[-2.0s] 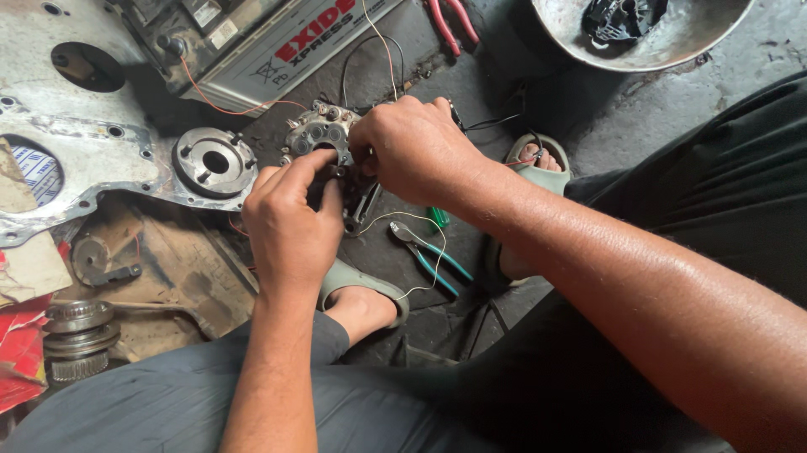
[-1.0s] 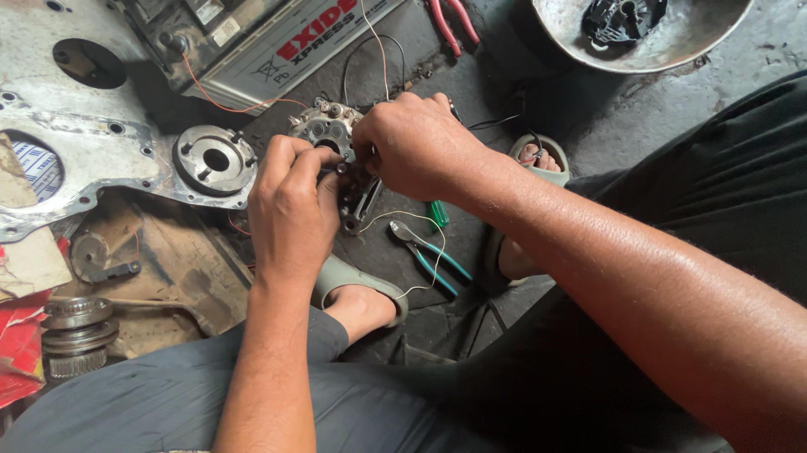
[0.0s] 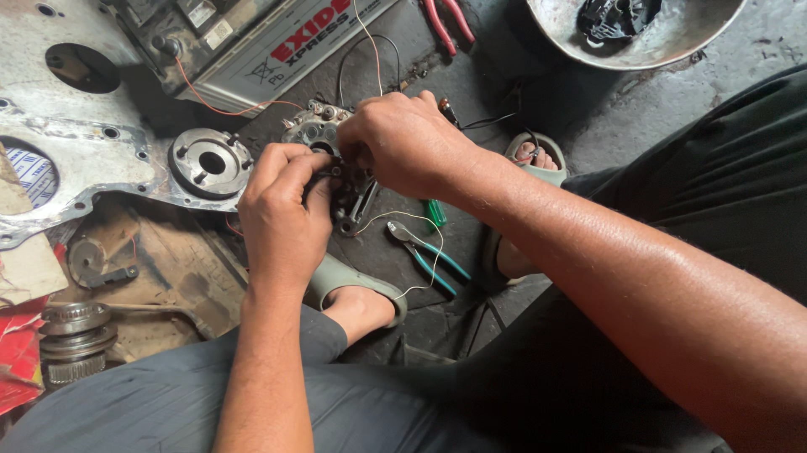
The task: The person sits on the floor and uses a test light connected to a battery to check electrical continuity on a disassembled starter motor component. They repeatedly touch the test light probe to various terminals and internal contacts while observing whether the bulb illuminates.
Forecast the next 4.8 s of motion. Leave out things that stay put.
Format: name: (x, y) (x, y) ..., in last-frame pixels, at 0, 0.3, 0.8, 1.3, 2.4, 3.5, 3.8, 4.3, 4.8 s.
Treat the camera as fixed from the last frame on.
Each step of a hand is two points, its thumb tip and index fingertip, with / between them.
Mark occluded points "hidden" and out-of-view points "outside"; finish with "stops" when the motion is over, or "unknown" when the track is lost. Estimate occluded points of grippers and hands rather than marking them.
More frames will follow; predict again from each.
left hand: (328, 181)/(326, 157) (326, 176)/(326, 151) (329, 181)/(323, 146) (335, 179)/(324, 143) (367, 169)/(343, 141) (356, 177)/(332, 145) (366, 167)/(332, 141) (360, 168)/(318, 143) (363, 169)/(288, 153)
right hand: (368, 157)/(354, 160) (364, 149)/(342, 151) (363, 148)/(341, 149) (373, 144)/(348, 146) (391, 165)/(371, 159) (372, 199)/(380, 194) (384, 212)/(386, 198) (381, 160)/(388, 148) (352, 163)/(378, 164)

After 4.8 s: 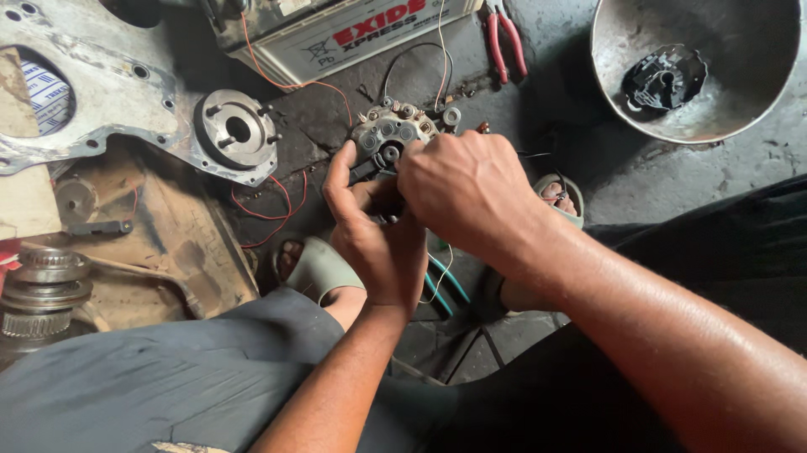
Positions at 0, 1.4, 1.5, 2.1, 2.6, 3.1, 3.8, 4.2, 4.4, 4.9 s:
left hand: (420, 181)/(353, 147) (420, 180)/(345, 148) (424, 185)/(347, 148) (431, 180)/(360, 144) (433, 182)/(356, 146) (430, 180)/(350, 145) (425, 179)/(346, 143) (424, 176)/(350, 145) (429, 171)/(350, 144) (439, 164)/(367, 132)
right hand: (412, 172)/(436, 179) (420, 181)/(440, 190) (431, 182)/(446, 185) (420, 172)/(454, 172) (421, 177)/(447, 173) (424, 171)/(437, 170) (418, 178)/(446, 185) (440, 178)/(456, 175) (411, 172)/(439, 174) (437, 173)/(455, 174)

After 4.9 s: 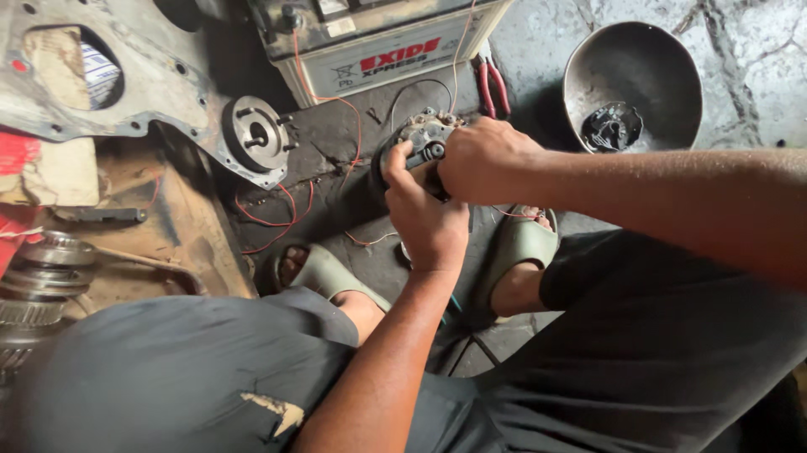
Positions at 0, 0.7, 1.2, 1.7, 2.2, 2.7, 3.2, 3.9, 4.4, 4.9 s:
white wire with alligator clip: (452, 265) (452, 265) (452, 265) (452, 265) (452, 265) (427, 277) (436, 266) (390, 245) hidden hidden
left hand: (459, 173)/(406, 140) (459, 168)/(405, 145) (460, 174)/(409, 154) (459, 170)/(410, 158) (417, 188)/(397, 149) (408, 316)/(404, 314) (436, 322)/(438, 313) (478, 212)/(484, 202) (482, 197)/(489, 197) (483, 199)/(489, 197)
right hand: (455, 181)/(467, 184) (472, 174)/(484, 173) (463, 180)/(483, 178) (467, 177)/(483, 172) (478, 78)/(492, 107) (497, 154)/(526, 169) (523, 68)/(539, 60) (541, 179)/(522, 141) (542, 188)/(500, 149) (527, 190)/(494, 153)

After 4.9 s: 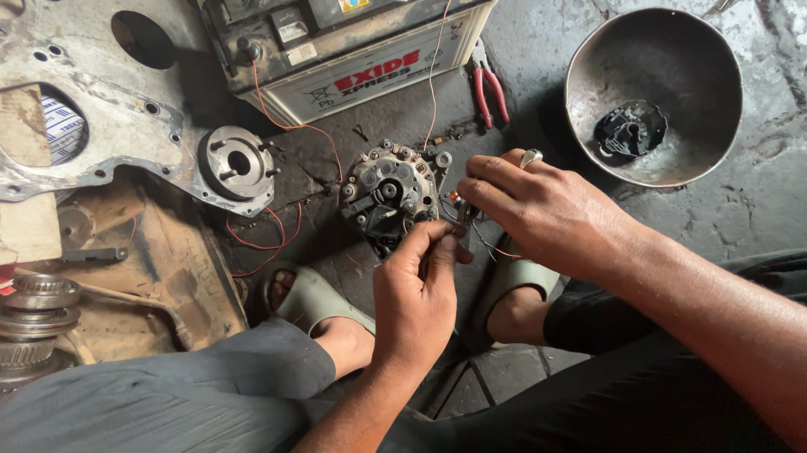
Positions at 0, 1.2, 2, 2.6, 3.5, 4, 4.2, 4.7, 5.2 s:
test light with amber bulb: (459, 205) (461, 210) (613, 27) (549, 144) (548, 152) (555, 150) (556, 151) (556, 151) (563, 157)
left hand: (451, 237)/(461, 232) (487, 353)/(488, 356) (429, 366)/(423, 352) (453, 337)/(453, 330) (453, 341)/(454, 332) (453, 338)/(454, 329) (452, 342)/(451, 329) stops
right hand: (509, 219)/(466, 182) (449, 223)/(468, 207) (548, 74)/(551, 54) (452, 172)/(481, 163) (446, 177)/(471, 168) (457, 171)/(477, 168) (458, 169)/(478, 166) (458, 171)/(477, 167) (464, 170)/(484, 167)

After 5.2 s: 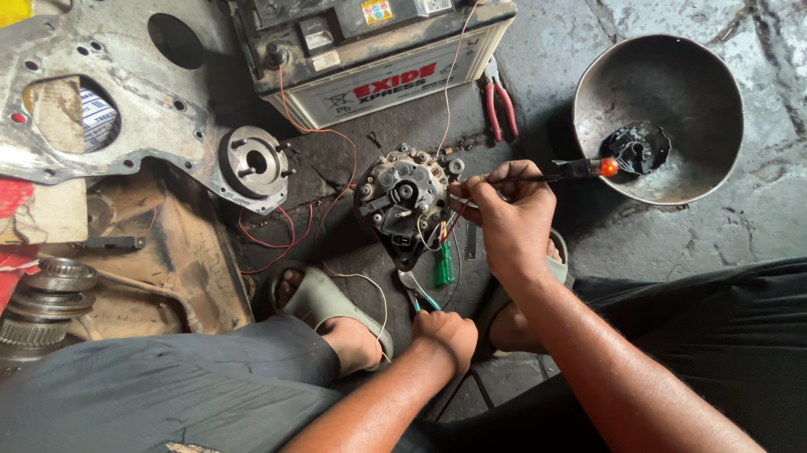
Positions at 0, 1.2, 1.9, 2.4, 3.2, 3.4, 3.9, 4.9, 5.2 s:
test light with amber bulb: (571, 170) (563, 165) (551, 164) (558, 165) (556, 170) (556, 170) (561, 168) (580, 184) (589, 180)
left hand: (454, 352)/(454, 341) (454, 353)/(454, 343) (455, 352)/(458, 349) (460, 357)/(464, 352) (461, 356)/(463, 352) (461, 357)/(464, 352) (506, 377)/(505, 370) (411, 224)/(417, 177) (408, 220)/(407, 176)
right hand: (475, 179)/(495, 177) (470, 173)/(489, 173) (453, 186)/(463, 194) (455, 188)/(471, 187) (450, 192)/(465, 192) (452, 193)/(465, 192) (456, 191)/(474, 189) (478, 194)/(496, 193) (479, 184)/(499, 185)

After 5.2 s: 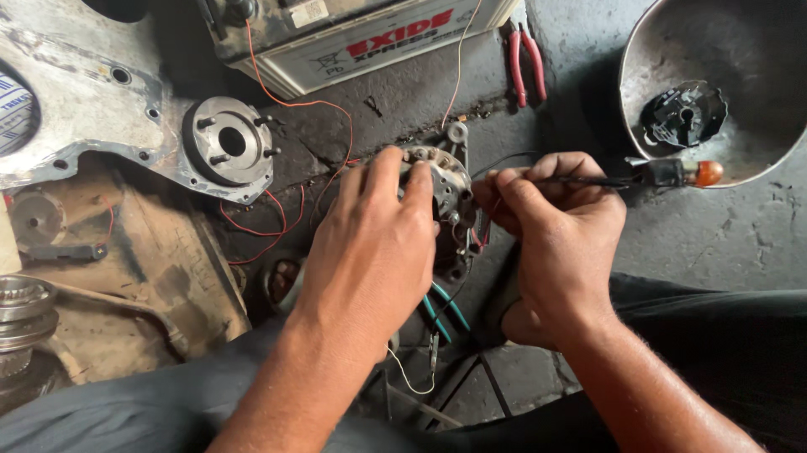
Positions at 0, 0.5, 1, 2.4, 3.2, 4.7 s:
alternator (starter motor component): (426, 201) (424, 192) (425, 190) (426, 192) (413, 189) (414, 195)
test light with amber bulb: (658, 175) (714, 182) (686, 211) (665, 185) (638, 174) (580, 249)
left hand: (419, 218)/(418, 162) (429, 225)/(389, 229) (403, 191)/(402, 143) (429, 181)/(418, 161) (398, 219)/(373, 224) (387, 248)/(383, 246)
right hand: (509, 173)/(535, 175) (551, 153)/(583, 157) (497, 189)/(523, 190) (494, 187)/(515, 189) (475, 198)/(492, 194) (438, 229)/(444, 214)

